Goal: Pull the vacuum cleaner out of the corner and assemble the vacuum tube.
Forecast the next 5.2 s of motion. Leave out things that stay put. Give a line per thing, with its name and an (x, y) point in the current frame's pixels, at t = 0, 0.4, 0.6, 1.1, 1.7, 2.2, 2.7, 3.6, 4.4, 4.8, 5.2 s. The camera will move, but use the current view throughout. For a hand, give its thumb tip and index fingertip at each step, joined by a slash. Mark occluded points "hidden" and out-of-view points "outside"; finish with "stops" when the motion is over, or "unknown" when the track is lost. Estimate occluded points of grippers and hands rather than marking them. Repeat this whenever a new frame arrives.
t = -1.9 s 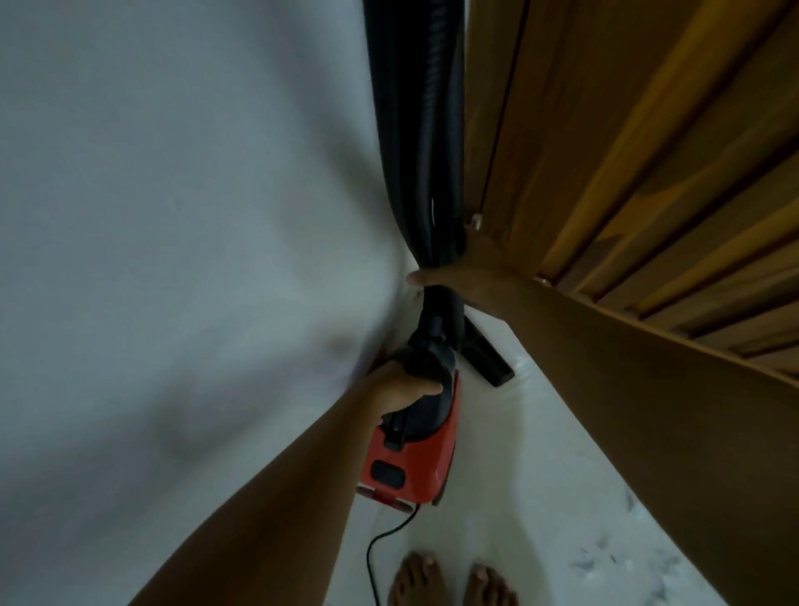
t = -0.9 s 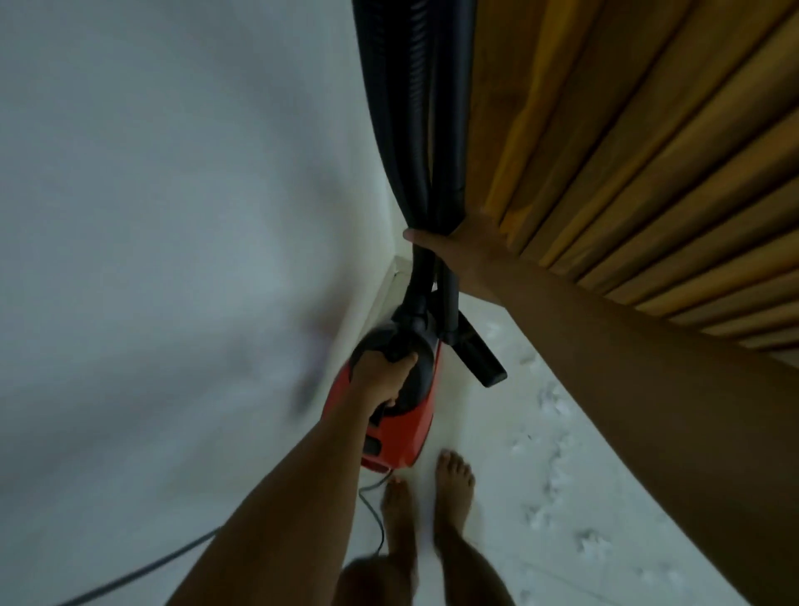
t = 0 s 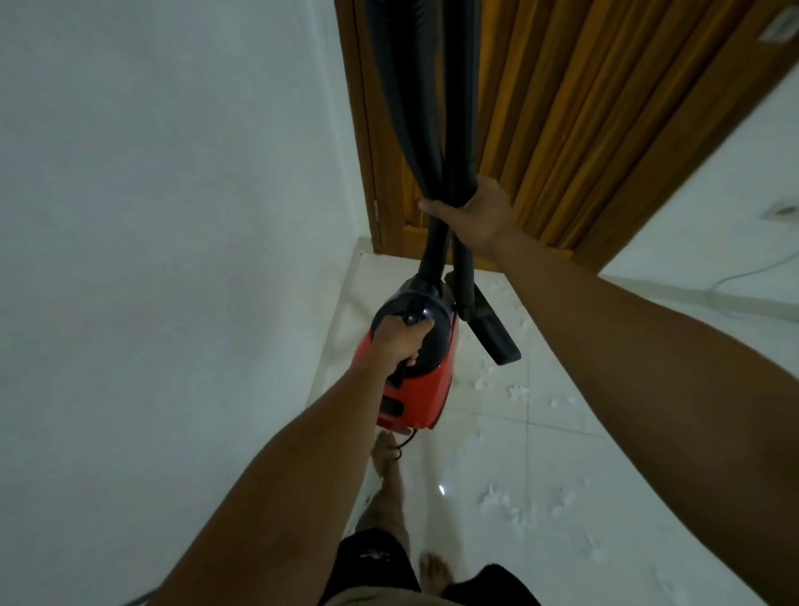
red and black vacuum cleaner body: (411, 356) (504, 549) outside outside outside outside outside outside outside outside outside
black vacuum tube with hose and floor nozzle: (459, 181) (536, 324) (566, 458) outside outside outside outside outside outside outside outside
left hand: (432, 321)/(425, 338) (504, 470)/(495, 489) (524, 579)/outside outside outside outside outside outside outside outside outside
right hand: (421, 205)/(442, 187) (489, 356)/(510, 312) (514, 479)/(537, 429) outside outside outside outside outside outside outside outside

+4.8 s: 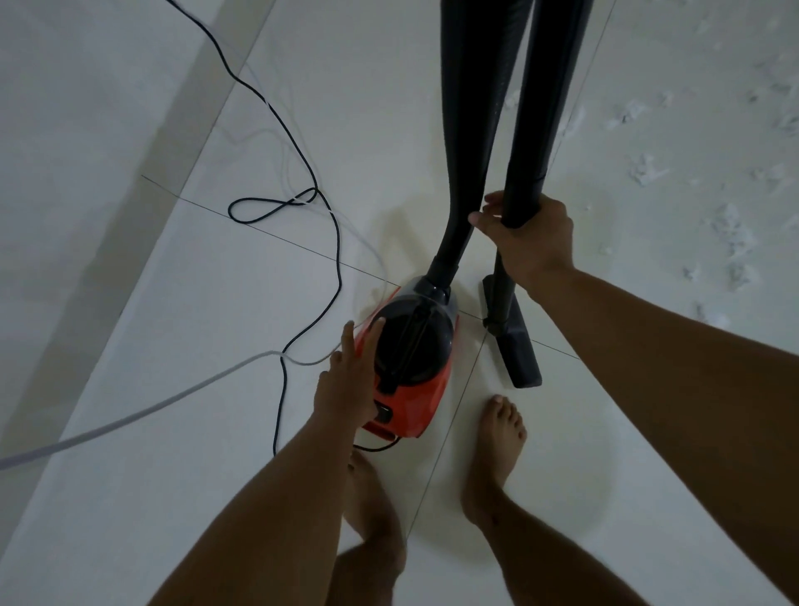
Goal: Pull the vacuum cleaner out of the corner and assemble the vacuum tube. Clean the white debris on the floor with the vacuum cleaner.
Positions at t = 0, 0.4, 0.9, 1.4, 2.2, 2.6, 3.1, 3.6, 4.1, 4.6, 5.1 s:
black vacuum tube with hose and floor nozzle: (522, 200) (502, 198) (501, 185) (536, 41) hidden hidden hidden hidden hidden hidden hidden
left hand: (380, 412)/(382, 322) (382, 402)/(387, 323) (422, 271)/(401, 204) outside outside unknown
right hand: (474, 213)/(490, 202) (455, 211)/(479, 192) (453, 214)/(479, 207) (514, 165)/(525, 106) unknown

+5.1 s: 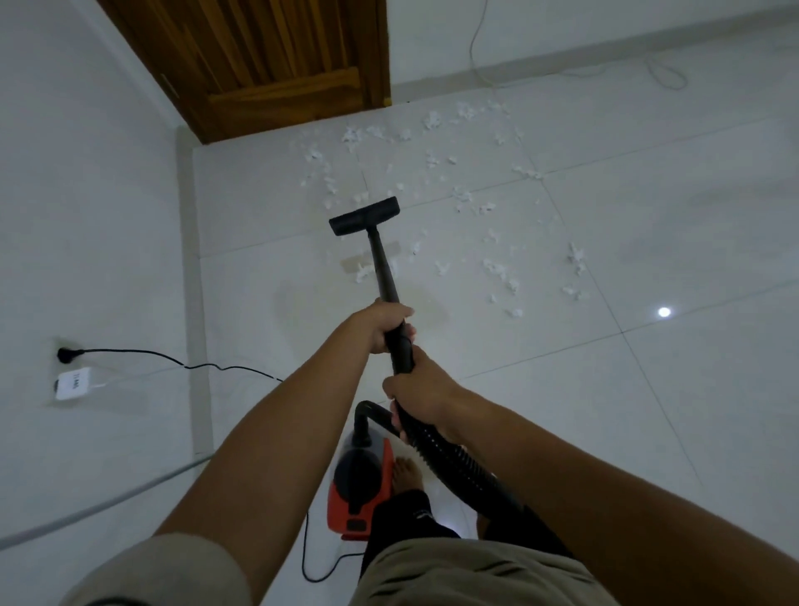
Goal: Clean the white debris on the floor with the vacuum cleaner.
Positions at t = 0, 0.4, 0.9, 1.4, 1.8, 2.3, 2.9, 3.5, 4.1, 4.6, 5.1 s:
black vacuum tube with hose and floor nozzle: (395, 319) (409, 330) (441, 331) (448, 340) (444, 346) (441, 338) (427, 346) (423, 350) (439, 371) (438, 381) (452, 435)
left hand: (412, 314)/(398, 310) (419, 329)/(396, 303) (453, 315)/(438, 308) (454, 331)/(441, 318) (452, 338)/(421, 324) (442, 333)/(430, 322) (432, 345)/(411, 329) (428, 349)/(410, 334) (442, 366)/(422, 352) (444, 383)/(423, 369) (460, 439)/(436, 424)
right hand: (388, 392)/(393, 359) (397, 395)/(408, 353) (437, 409)/(444, 381) (453, 417)/(450, 396) (454, 409)/(452, 365) (455, 393)/(453, 369) (432, 407)/(434, 371) (423, 403)/(433, 379) (445, 431)/(453, 402) (448, 451)/(458, 412) (469, 524)/(475, 470)

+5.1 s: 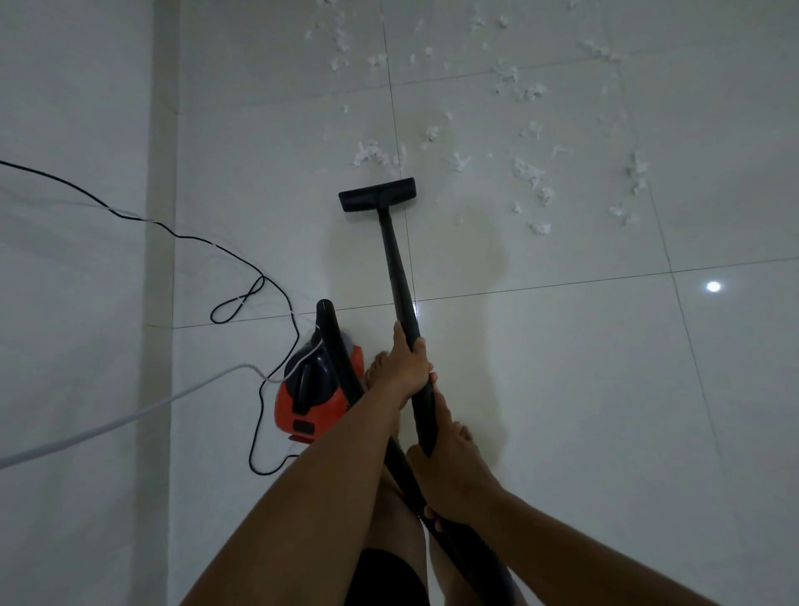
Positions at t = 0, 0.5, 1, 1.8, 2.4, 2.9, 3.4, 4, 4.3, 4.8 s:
black vacuum tube with hose and floor nozzle: (409, 331) (401, 339) (398, 358) (409, 371) (386, 318) (378, 315) (365, 326) (342, 262) (333, 234) (333, 194)
left hand: (422, 341)/(398, 320) (412, 348)/(386, 329) (408, 365)/(386, 345) (417, 374)/(394, 354) (394, 324)/(371, 307) (390, 322)/(366, 305) (378, 333)/(354, 316) (355, 274)/(334, 259) (345, 245)/(325, 232) (346, 207)/(327, 194)
right hand: (399, 440)/(429, 378) (405, 435)/(422, 383) (400, 446)/(418, 409) (417, 453)/(429, 416) (393, 391)/(405, 359) (389, 390)/(400, 354) (373, 405)/(384, 368) (342, 329)/(355, 299) (329, 296)/(343, 268) (332, 243)/(345, 221)

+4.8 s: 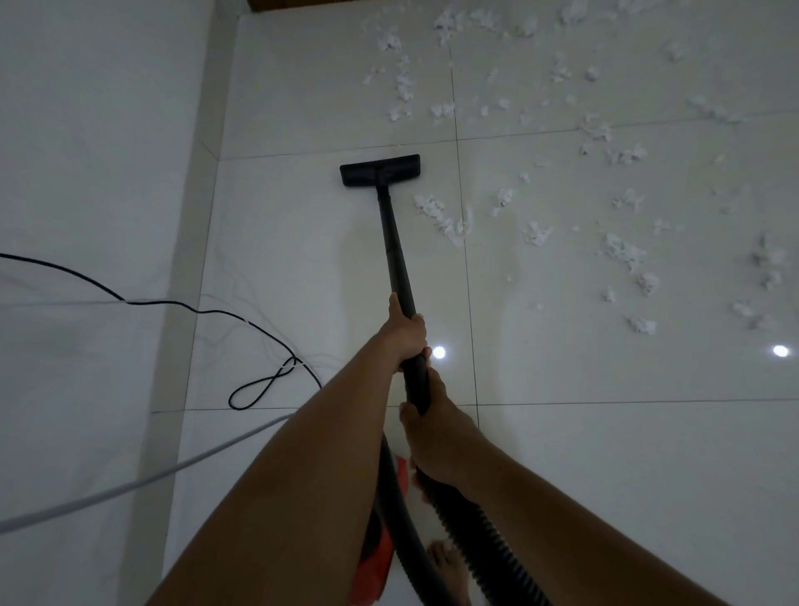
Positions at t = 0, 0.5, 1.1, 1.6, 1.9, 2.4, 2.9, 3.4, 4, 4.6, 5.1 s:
black vacuum tube with hose and floor nozzle: (404, 306) (434, 262) (405, 201) (372, 158) (379, 188) (392, 222) (366, 172) (344, 96) (342, 71) (370, 45) (367, 36)
left hand: (416, 318)/(390, 293) (446, 281)/(416, 260) (415, 222)/(390, 206) (384, 181)/(366, 166) (391, 205)/(370, 188) (405, 238)/(382, 220) (378, 190)/(360, 178) (358, 120)/(341, 112) (356, 96)/(341, 89) (382, 73)/(365, 69) (378, 64)/(363, 60)
right hand: (407, 397)/(423, 355) (445, 348)/(461, 308) (400, 267)/(424, 240) (356, 210)/(382, 191) (368, 248)/(394, 222) (388, 286)/(408, 261) (349, 231)/(378, 211) (326, 133)/(353, 122) (322, 101)/(349, 93) (356, 64)/(380, 59) (353, 55)/(374, 52)

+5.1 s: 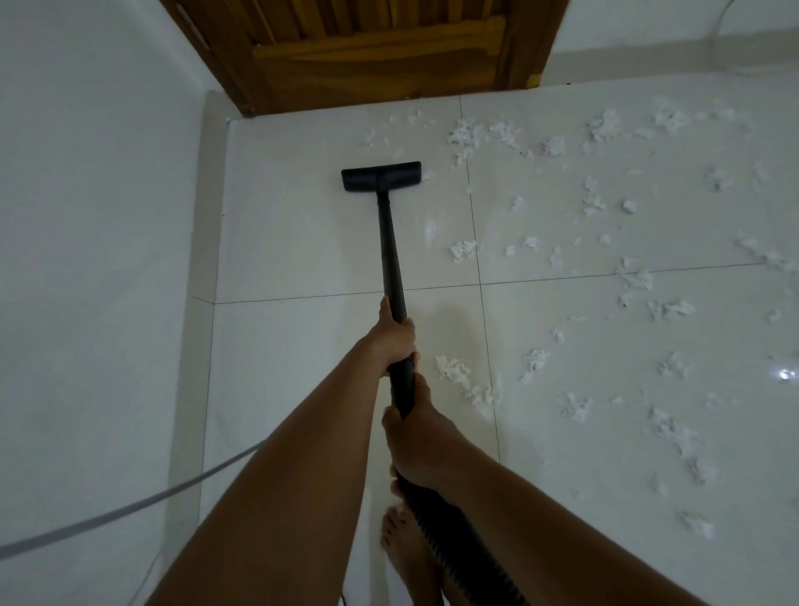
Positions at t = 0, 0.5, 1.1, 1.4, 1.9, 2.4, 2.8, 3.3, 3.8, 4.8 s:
black vacuum tube with hose and floor nozzle: (397, 310) (396, 303) (366, 224) (356, 212) (359, 237) (383, 273) (373, 230) (375, 188) (373, 177) (367, 154)
left hand: (408, 321)/(386, 296) (408, 313)/(385, 289) (380, 240)/(361, 219) (369, 230)/(354, 208) (373, 251)/(357, 229) (396, 286)/(377, 261) (386, 248)/(371, 224) (387, 210)/(373, 189) (385, 199)/(370, 180) (379, 182)/(364, 160)
right hand: (389, 403)/(410, 362) (391, 393)/(412, 348) (347, 289)/(372, 262) (329, 275)/(356, 252) (332, 310)/(361, 276) (361, 355)/(391, 309) (341, 300)/(376, 266) (348, 247)/(378, 222) (346, 233)/(372, 205) (349, 202)/(364, 185)

